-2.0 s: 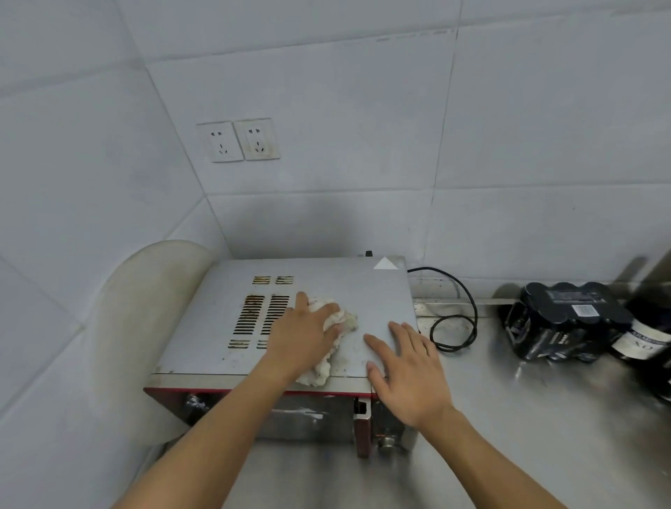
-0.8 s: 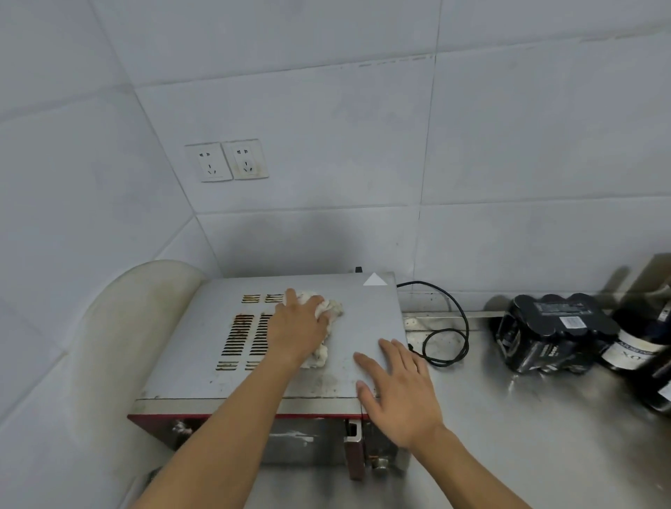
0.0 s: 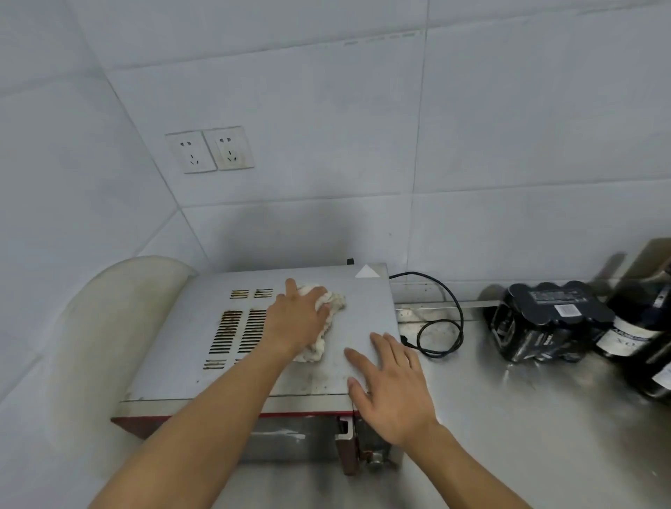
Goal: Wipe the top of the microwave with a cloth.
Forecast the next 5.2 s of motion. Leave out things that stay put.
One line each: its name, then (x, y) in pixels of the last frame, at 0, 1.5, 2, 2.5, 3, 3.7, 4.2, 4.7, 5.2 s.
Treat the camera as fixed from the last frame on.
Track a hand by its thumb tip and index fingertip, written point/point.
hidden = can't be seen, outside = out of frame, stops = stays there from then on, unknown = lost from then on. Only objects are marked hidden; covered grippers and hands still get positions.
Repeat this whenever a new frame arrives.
white cleaning cloth: (317, 321) (263, 416) (246, 424) (244, 414) (254, 409) (256, 406) (260, 410) (262, 386) (265, 359)
left hand: (327, 301)/(323, 290) (269, 397)/(267, 377) (253, 401)/(250, 380) (254, 387)/(252, 369) (259, 384)/(256, 365) (257, 380)/(258, 361) (258, 379)/(261, 361) (265, 363)/(264, 346) (273, 354)/(269, 335)

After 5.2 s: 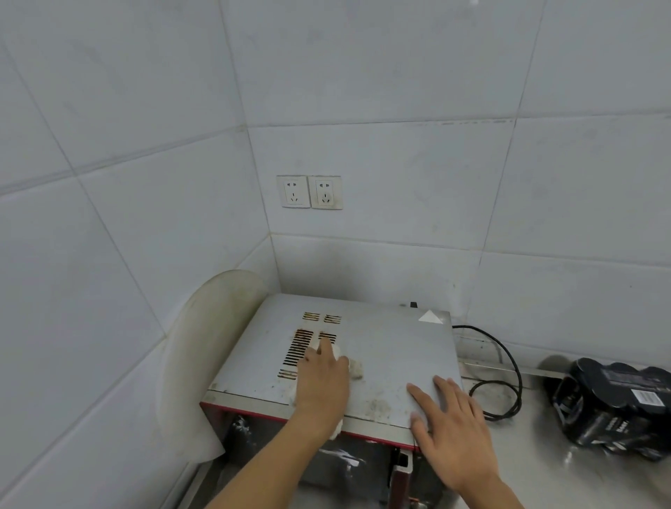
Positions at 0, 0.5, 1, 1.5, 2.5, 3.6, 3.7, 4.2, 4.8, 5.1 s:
white cleaning cloth: (334, 379) (339, 377) (354, 387) (364, 373) (367, 352) (368, 347) (367, 346) (318, 412) (283, 409) (321, 423)
left hand: (343, 375)/(339, 358) (344, 384)/(353, 360) (366, 379)/(356, 352) (370, 365)/(364, 340) (376, 345)/(365, 330) (379, 338)/(368, 327) (380, 338)/(368, 326) (337, 403)/(330, 374) (295, 395)/(287, 374) (334, 410)/(329, 384)

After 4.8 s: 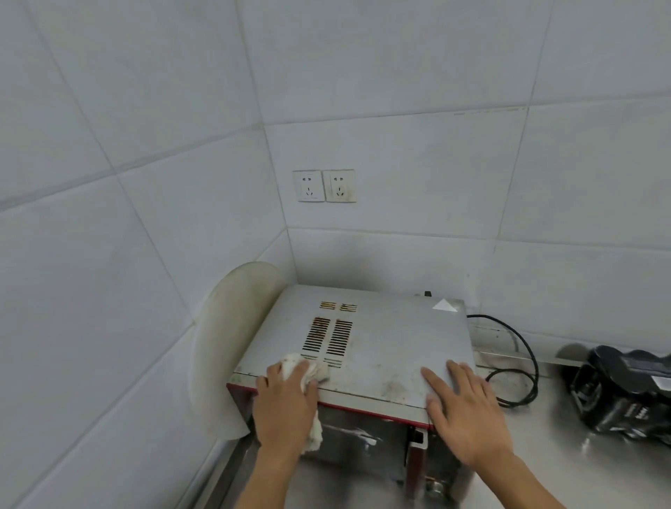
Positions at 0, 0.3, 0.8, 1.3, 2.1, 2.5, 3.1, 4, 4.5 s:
white cleaning cloth: (304, 389) (339, 402) (311, 394) (315, 400) (310, 393) (291, 388) (316, 403) (252, 395) (272, 379)
left hand: (314, 377)/(306, 358) (351, 390)/(347, 366) (323, 379)/(318, 358) (325, 384)/(321, 361) (321, 380)/(318, 359) (302, 374)/(298, 357) (324, 389)/(321, 367) (255, 381)/(255, 363) (277, 358)/(281, 343)
right hand: (432, 393)/(426, 372) (428, 395)/(427, 377) (369, 412)/(368, 397) (374, 411)/(375, 402) (373, 412)/(372, 397) stops

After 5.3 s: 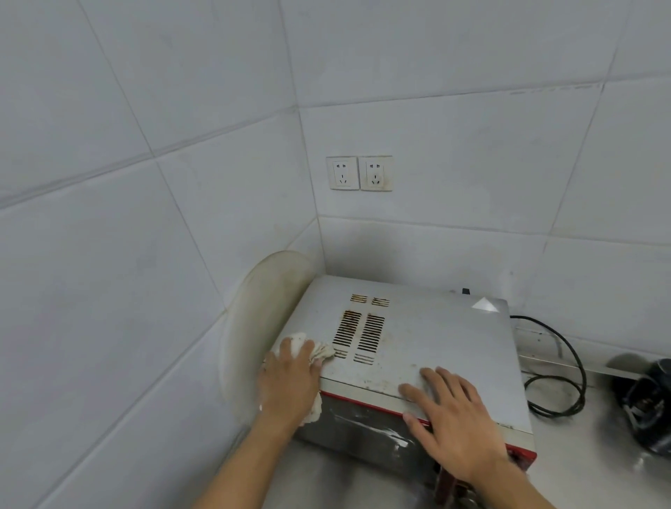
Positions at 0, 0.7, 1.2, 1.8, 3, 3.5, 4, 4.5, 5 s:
white cleaning cloth: (305, 369) (299, 345) (300, 345) (304, 342) (313, 335) stops
left hand: (320, 356)/(312, 340) (316, 332)/(310, 321) (316, 333)/(323, 322) (321, 342)/(324, 321) (330, 324)/(335, 312) (327, 324)/(339, 309) (325, 324)/(333, 311) (329, 331)/(332, 316) (333, 333)/(333, 319)

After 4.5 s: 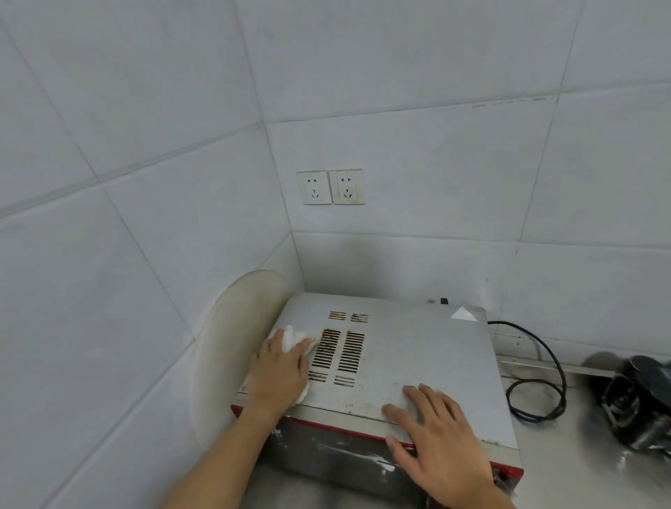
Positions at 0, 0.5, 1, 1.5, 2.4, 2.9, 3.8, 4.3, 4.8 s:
white cleaning cloth: (289, 356) (287, 361) (287, 345) (286, 340) (293, 335) (296, 326) (302, 329) (303, 319) (307, 320)
left hand: (307, 353)/(309, 336) (311, 356)/(310, 340) (309, 350)/(304, 335) (310, 347)/(302, 322) (312, 338)/(310, 323) (315, 331)/(316, 315) (319, 335)/(322, 319) (313, 325)/(319, 309) (317, 324)/(326, 316)

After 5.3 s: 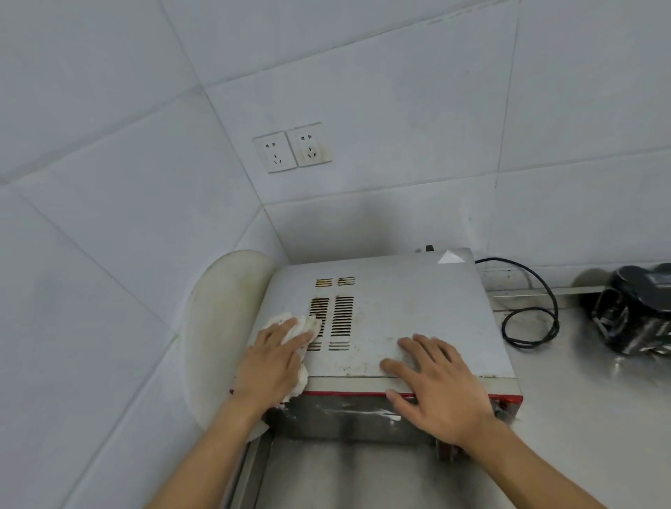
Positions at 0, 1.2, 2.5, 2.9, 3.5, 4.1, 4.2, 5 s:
white cleaning cloth: (287, 347) (276, 326) (280, 312) (283, 302) (285, 299) (288, 288) (288, 288) (295, 298)
left hand: (295, 349)/(307, 330) (289, 325)/(293, 313) (288, 312)/(287, 295) (294, 310)/(296, 293) (303, 299)/(304, 285) (303, 295)/(310, 274) (303, 296)/(307, 277) (302, 301)/(307, 290)

